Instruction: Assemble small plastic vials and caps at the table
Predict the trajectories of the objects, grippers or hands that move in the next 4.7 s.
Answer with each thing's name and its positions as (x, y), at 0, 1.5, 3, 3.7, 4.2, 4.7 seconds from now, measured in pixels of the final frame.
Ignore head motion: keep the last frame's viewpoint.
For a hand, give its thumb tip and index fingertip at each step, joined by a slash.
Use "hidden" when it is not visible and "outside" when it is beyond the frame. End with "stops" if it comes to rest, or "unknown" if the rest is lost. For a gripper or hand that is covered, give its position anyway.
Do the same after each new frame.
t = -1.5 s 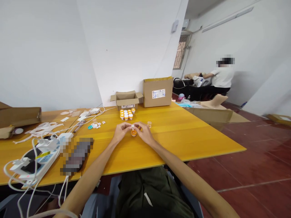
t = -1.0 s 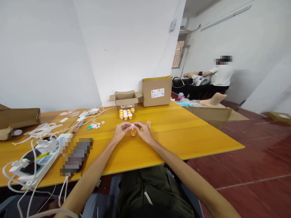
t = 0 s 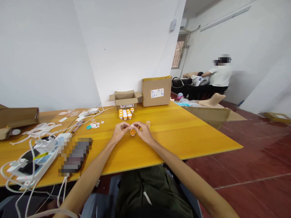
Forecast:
right hand: (131, 126)/(130, 129) (132, 126)/(131, 128) (142, 128)/(139, 129) (140, 128)/(137, 129) (139, 130)/(136, 129) (136, 126)/(135, 126)

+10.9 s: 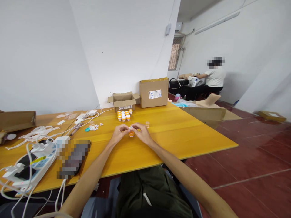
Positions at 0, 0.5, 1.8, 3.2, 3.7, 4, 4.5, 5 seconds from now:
left hand: (132, 130)/(129, 131) (132, 130)/(130, 131) (134, 136)/(132, 129) stops

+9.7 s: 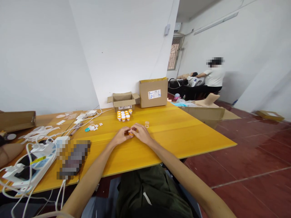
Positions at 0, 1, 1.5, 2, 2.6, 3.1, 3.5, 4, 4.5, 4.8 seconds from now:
orange plastic cap base: (130, 134) (130, 130) stops
left hand: (134, 136)/(131, 136) (131, 131)/(131, 128) stops

